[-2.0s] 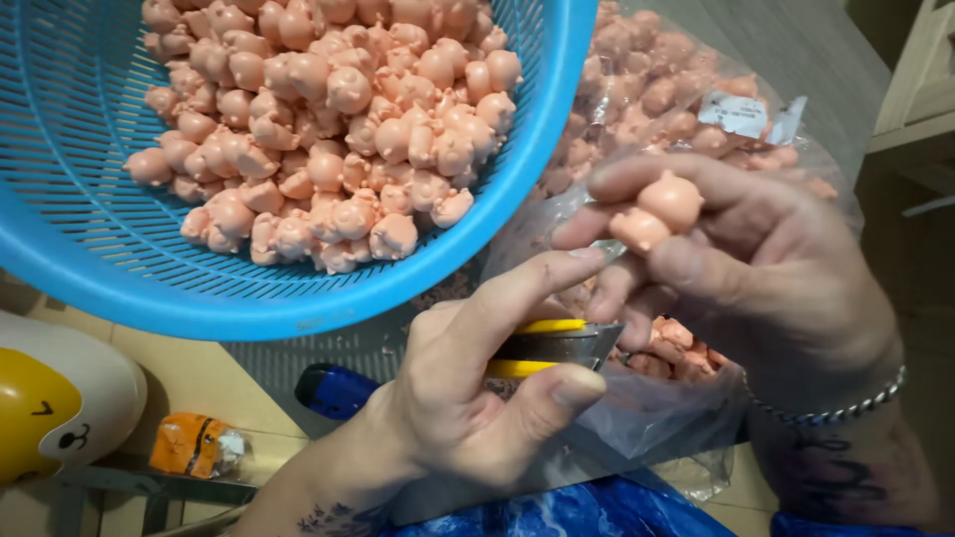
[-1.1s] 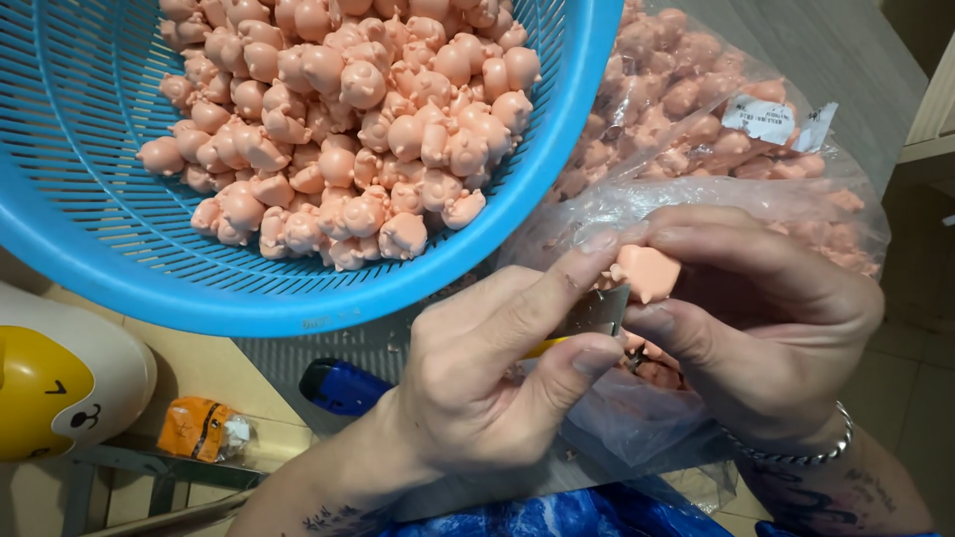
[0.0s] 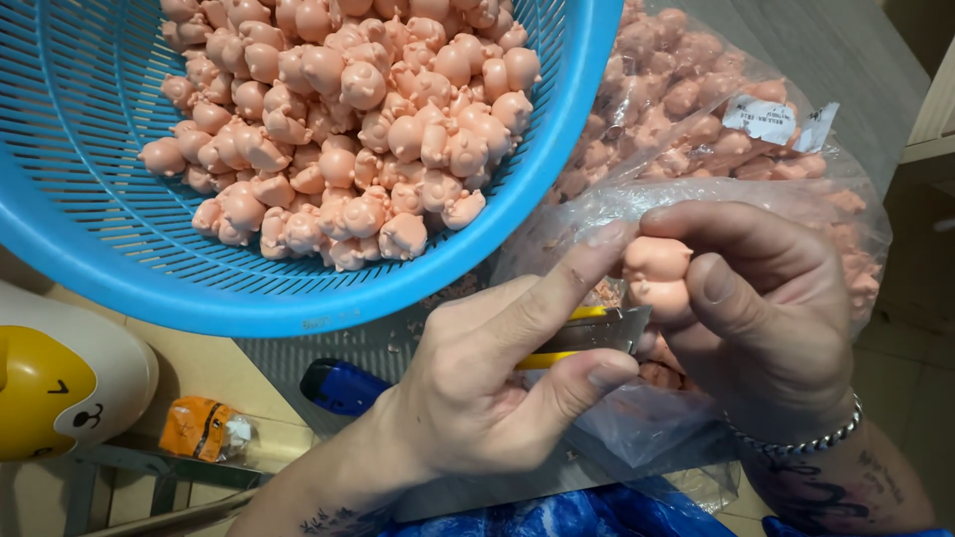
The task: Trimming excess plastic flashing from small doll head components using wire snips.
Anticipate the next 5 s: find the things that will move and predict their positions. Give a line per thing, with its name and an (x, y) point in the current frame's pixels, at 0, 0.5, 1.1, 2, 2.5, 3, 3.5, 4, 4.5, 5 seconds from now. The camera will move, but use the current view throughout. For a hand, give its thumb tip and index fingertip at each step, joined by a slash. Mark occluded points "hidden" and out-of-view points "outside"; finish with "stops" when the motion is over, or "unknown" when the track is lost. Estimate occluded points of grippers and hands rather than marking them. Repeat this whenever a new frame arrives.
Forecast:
yellow utility knife: (585, 334) (588, 337) (593, 335) (585, 330) (567, 379) (588, 392) (597, 353) (595, 349) (574, 342) (509, 335)
pink plastic doll piece: (658, 276) (657, 278) (653, 286) (644, 292) (621, 165) hidden hidden hidden hidden hidden
pink plastic doll piece: hidden hidden hidden hidden hidden hidden hidden hidden (631, 305) (615, 342)
left hand: (623, 371)/(615, 242) (626, 371)/(618, 241) (622, 366)/(622, 253) (611, 357)/(621, 253) (604, 418)/(614, 278) (623, 414)/(647, 310) (622, 373)/(599, 289) (631, 373)/(617, 255) (635, 369)/(594, 228) (572, 343)/(568, 249)
right hand: (704, 274)/(664, 219) (702, 262)/(648, 223) (702, 278)/(655, 233) (685, 293)/(657, 238) (679, 227)/(662, 107) (667, 367)/(659, 299) (660, 337)/(652, 261) (665, 273)/(651, 260) (680, 302)/(598, 270) (640, 399)/(612, 337)

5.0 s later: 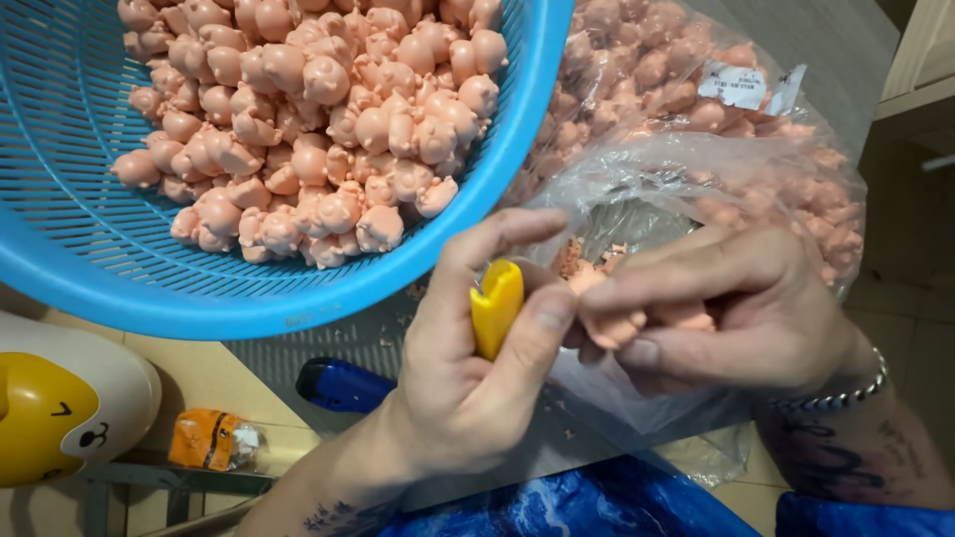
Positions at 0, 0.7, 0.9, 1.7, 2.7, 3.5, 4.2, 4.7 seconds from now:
yellow utility knife: (497, 306) (612, 295) (615, 296) (601, 290) (610, 302) (612, 303) (527, 316) (557, 340)
pink plastic doll piece: (604, 307) (654, 260) (657, 262) (642, 256) (647, 267) (647, 280) (530, 75) hidden
left hand: (560, 308)/(548, 215) (623, 329)/(612, 227) (619, 328)/(622, 235) (609, 324)/(595, 209) (616, 331)/(613, 233) (607, 337)/(625, 246) (539, 352)/(481, 183) (639, 343)/(531, 201)
right hand: (633, 362)/(600, 302) (657, 302)/(664, 228) (657, 309)/(661, 233) (680, 264)/(618, 232) (683, 259)/(639, 218) (679, 277)/(652, 235) (600, 29)/(550, 90) (658, 86)/(603, 132)

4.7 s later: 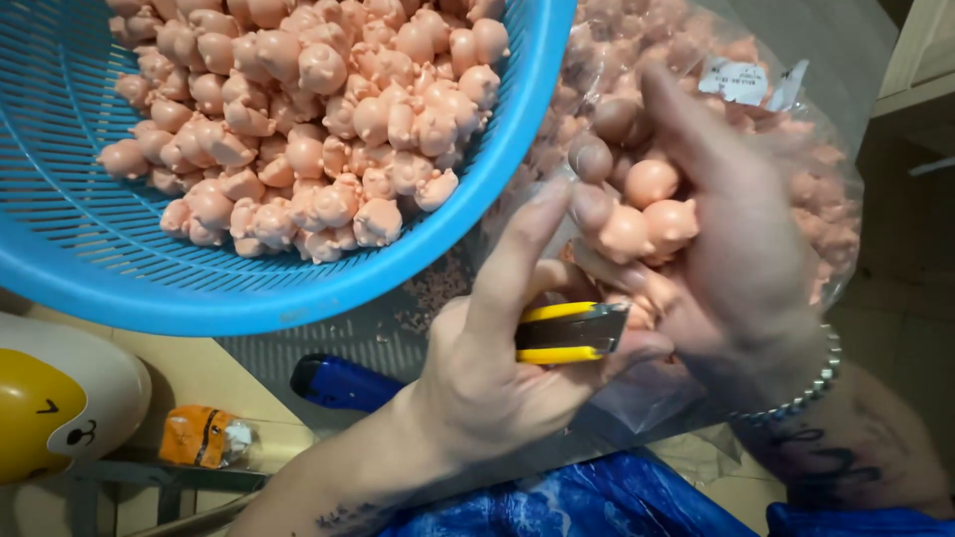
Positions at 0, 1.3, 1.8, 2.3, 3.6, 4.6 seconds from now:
yellow utility knife: (567, 333) (588, 296) (585, 296) (579, 280) (593, 297) (578, 307)
pink plastic doll piece: (645, 230) (639, 258) (637, 265) (631, 247) (633, 266) (634, 272)
left hand: (649, 337)/(543, 192) (607, 320)/(592, 209) (606, 320)/(596, 219) (594, 306)/(572, 197) (611, 323)/(589, 211) (584, 345)/(585, 216)
right hand: (671, 77)/(614, 123) (636, 310)/(653, 227) (646, 311)/(658, 234) (626, 301)/(637, 224) (672, 275)/(637, 214) (672, 277)/(635, 221)

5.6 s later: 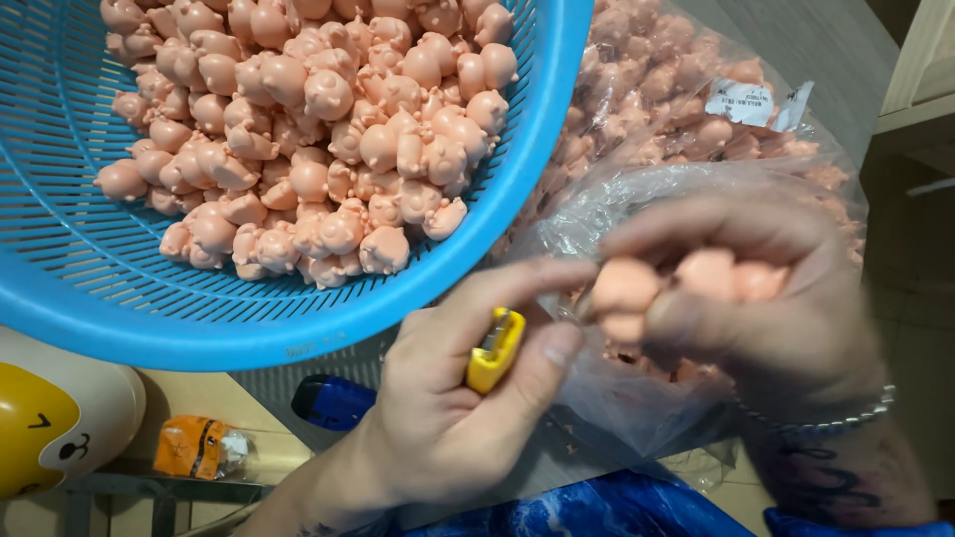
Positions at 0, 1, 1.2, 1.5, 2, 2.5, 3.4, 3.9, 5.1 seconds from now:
yellow utility knife: (495, 351) (533, 321) (515, 323) (520, 332) (605, 316) (612, 312) (603, 318) (612, 323) (612, 324)
pink plastic doll piece: (624, 297) (603, 273) (611, 301) (611, 290) (651, 278) (647, 289) (644, 281) (648, 286) (647, 290)
pink plastic doll piece: (706, 276) (671, 265) (656, 289) (660, 291) (698, 279) (697, 294) hidden hidden hidden
pink plastic doll piece: (760, 280) (723, 270) (705, 283) (709, 289) (749, 290) (752, 307) (725, 273) (735, 277) (740, 285)
left hand: (565, 340)/(578, 273) (605, 300)/(587, 244) (592, 296)/(584, 253) (603, 305)/(590, 246) (640, 343)/(615, 223) (641, 338)/(619, 232) (627, 342)/(600, 225) (635, 348)/(614, 233) (635, 353)/(620, 237)
right hand: (647, 327)/(625, 248) (643, 289)/(605, 236) (642, 341)/(616, 284) (634, 332)/(594, 262) (651, 315)/(661, 235) (653, 330)/(674, 260) (684, 278)/(639, 239) (684, 277)/(643, 233) (683, 279)/(648, 234)

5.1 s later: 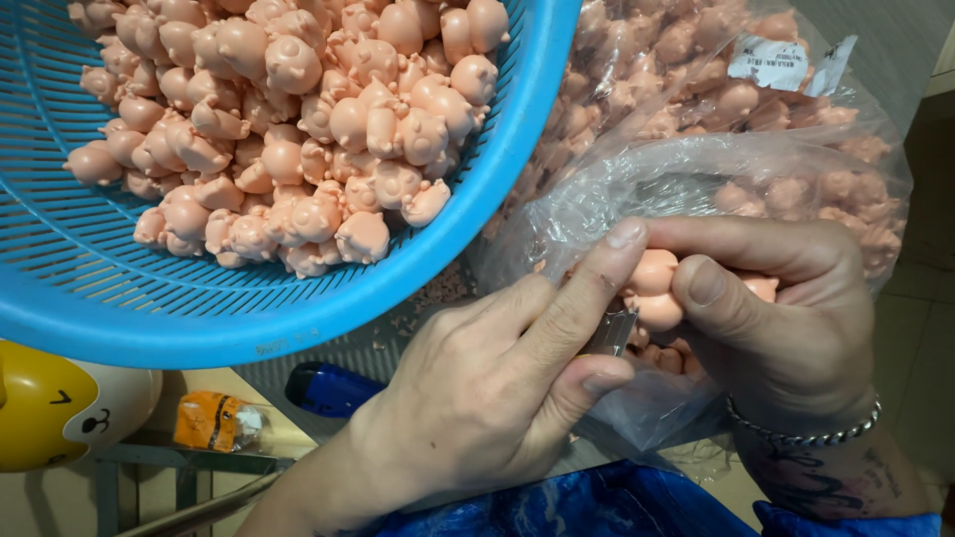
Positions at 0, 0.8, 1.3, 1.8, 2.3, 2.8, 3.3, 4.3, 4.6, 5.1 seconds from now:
yellow utility knife: (606, 336) (610, 333) (610, 333) (605, 328) (605, 329) (521, 431) (501, 384) (563, 335) (573, 339) (575, 351)
pink plastic doll piece: (652, 289) (646, 288) (643, 285) (640, 286) (646, 291) (521, 82) hidden hidden hidden hidden
pink plastic doll piece: hidden hidden hidden hidden hidden hidden (613, 251) (632, 291) (630, 306) (633, 287)
pink plastic doll piece: (757, 288) (751, 287) (750, 287) (748, 295) (757, 301) (744, 130) (717, 261) (732, 320) (735, 335) (729, 284)
left hand: (631, 369)/(618, 238) (631, 367)/(617, 241) (625, 363)/(612, 237) (628, 354)/(611, 238) (615, 361)/(618, 241) (535, 478)/(572, 318) (536, 407)/(538, 256) (592, 357)/(582, 253) (599, 363)/(581, 255) (598, 381)/(578, 249)
right hand: (692, 280)/(655, 227) (688, 273)/(645, 234) (683, 271)/(640, 227) (679, 281)/(645, 226) (687, 285)/(655, 231) (679, 228)/(639, 142) (661, 257)/(617, 194) (639, 339)/(651, 266) (634, 358)/(650, 278) (676, 298)/(632, 231)

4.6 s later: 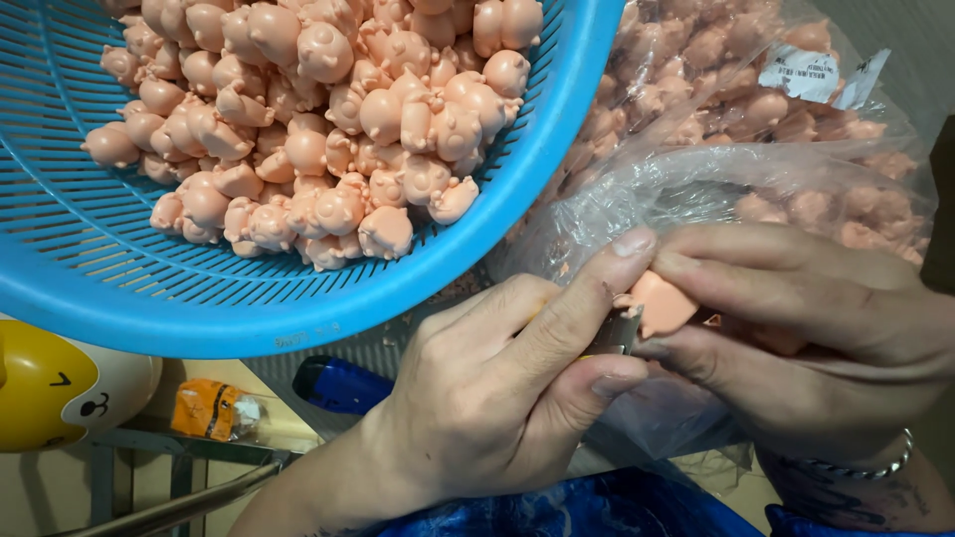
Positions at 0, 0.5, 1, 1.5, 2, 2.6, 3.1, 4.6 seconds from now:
yellow utility knife: (612, 334) (617, 346) (620, 346) (618, 355) (612, 346) (520, 427) (550, 359) (600, 343)
pink plastic doll piece: (661, 304) (670, 285) (671, 304) (667, 312) (657, 311) hidden hidden hidden
pink plastic doll piece: (773, 339) (774, 286) (775, 297) (790, 307) (783, 311) (737, 193) (682, 265) (657, 279)
left hand: (638, 360)/(625, 248) (639, 379)/(624, 241) (645, 373)/(633, 250) (638, 397)/(639, 249) (629, 382)/(634, 238) (550, 478)/(557, 267) (585, 389)/(575, 232) (618, 377)/(610, 229)
right hand: (662, 358)/(686, 276) (717, 298)/(670, 227) (717, 310)/(668, 240) (704, 331)/(671, 252) (690, 327)/(662, 245) outside/(638, 173) (669, 272)/(641, 242) (699, 298)/(660, 191)

